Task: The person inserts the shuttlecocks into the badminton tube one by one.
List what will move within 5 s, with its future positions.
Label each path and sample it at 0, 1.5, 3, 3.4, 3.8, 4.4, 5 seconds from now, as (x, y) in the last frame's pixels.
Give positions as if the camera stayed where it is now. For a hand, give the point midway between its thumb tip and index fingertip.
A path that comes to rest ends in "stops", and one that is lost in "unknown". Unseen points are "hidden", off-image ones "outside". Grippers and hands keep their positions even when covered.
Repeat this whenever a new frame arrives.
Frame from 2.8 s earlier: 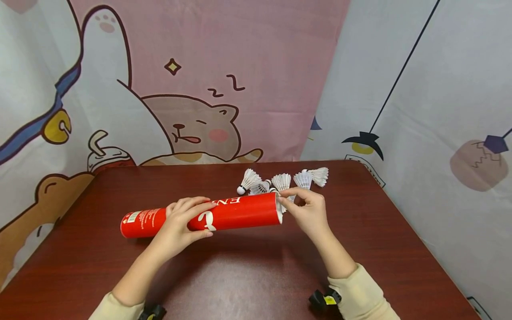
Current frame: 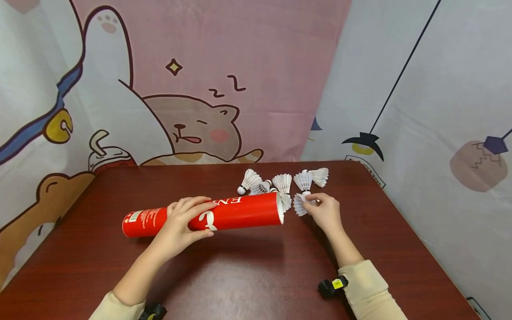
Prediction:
bluish-white shuttlecock: (301, 204) (307, 196) (293, 207) (284, 209) (282, 210) hidden hidden
right hand: (312, 201) (326, 188) (307, 192) (295, 199) (290, 202) (281, 211) (288, 201)

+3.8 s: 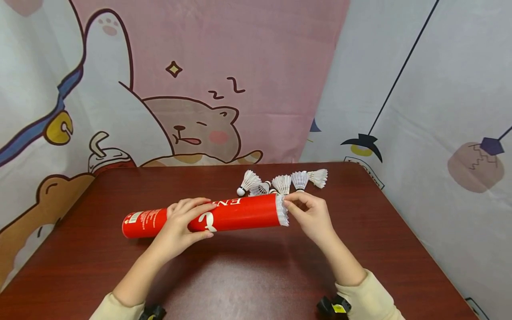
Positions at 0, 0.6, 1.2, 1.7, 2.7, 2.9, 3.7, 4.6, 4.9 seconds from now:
white feather shuttlecock: (284, 201) (284, 201) (284, 201) (284, 201) (284, 203) (284, 202) (291, 203) (301, 196) (302, 196)
right hand: (289, 203) (280, 212) (287, 202) (297, 197) (294, 200) (296, 199) (307, 195) (319, 186) (319, 186)

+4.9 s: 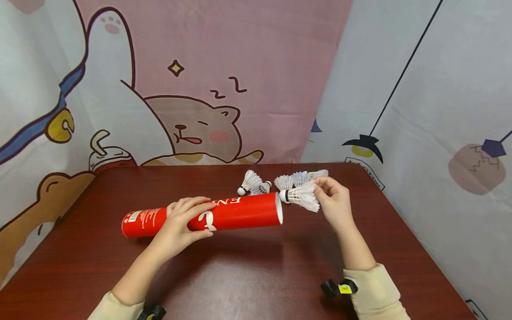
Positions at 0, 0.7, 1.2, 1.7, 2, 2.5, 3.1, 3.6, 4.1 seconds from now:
white feather shuttlecock: (302, 196) (302, 199) (287, 210) (283, 212) (280, 213) hidden hidden hidden hidden
right hand: (320, 187) (318, 190) (299, 197) (289, 203) (285, 206) (278, 216) (283, 205) (300, 187) (298, 179)

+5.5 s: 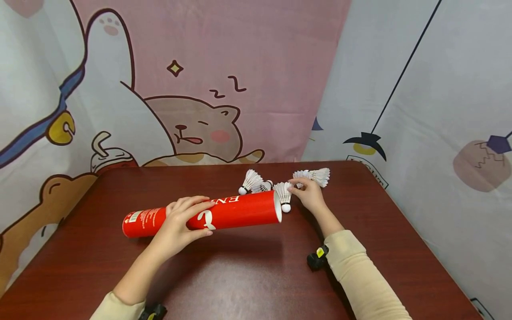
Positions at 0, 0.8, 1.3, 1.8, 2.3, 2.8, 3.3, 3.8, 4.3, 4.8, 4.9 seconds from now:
white feather shuttlecock: (283, 195) (286, 196) (293, 187) (301, 179) (294, 185) (280, 193) (276, 200) hidden hidden hidden hidden
right hand: (295, 185) (301, 196) (310, 190) (323, 184) (318, 189) (298, 201) (286, 210) (280, 214) (277, 215) (290, 201) (294, 197)

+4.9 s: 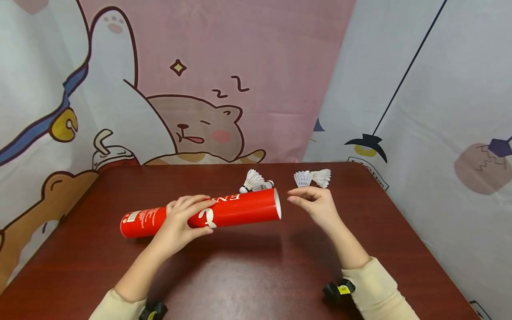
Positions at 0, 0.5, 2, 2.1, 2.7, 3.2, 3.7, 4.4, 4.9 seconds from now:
bluish-white shuttlecock: (302, 180) (302, 180) (300, 186) (299, 187) (299, 191) (297, 193) (298, 189) (302, 185) (305, 185)
right hand: (296, 197) (313, 176) (310, 177) (309, 178) (311, 185) (310, 191) (312, 191) (317, 189) (321, 191)

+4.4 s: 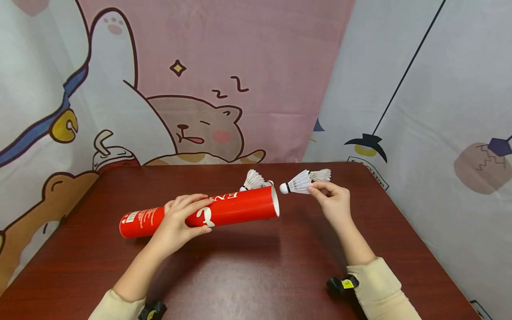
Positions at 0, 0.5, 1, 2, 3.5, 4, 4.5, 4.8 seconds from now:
bluish-white shuttlecock: (298, 184) (301, 184) (285, 195) (276, 199) hidden hidden hidden hidden
right hand: (316, 189) (320, 190) (304, 203) (284, 212) (299, 190) (324, 179) (332, 178) (333, 180)

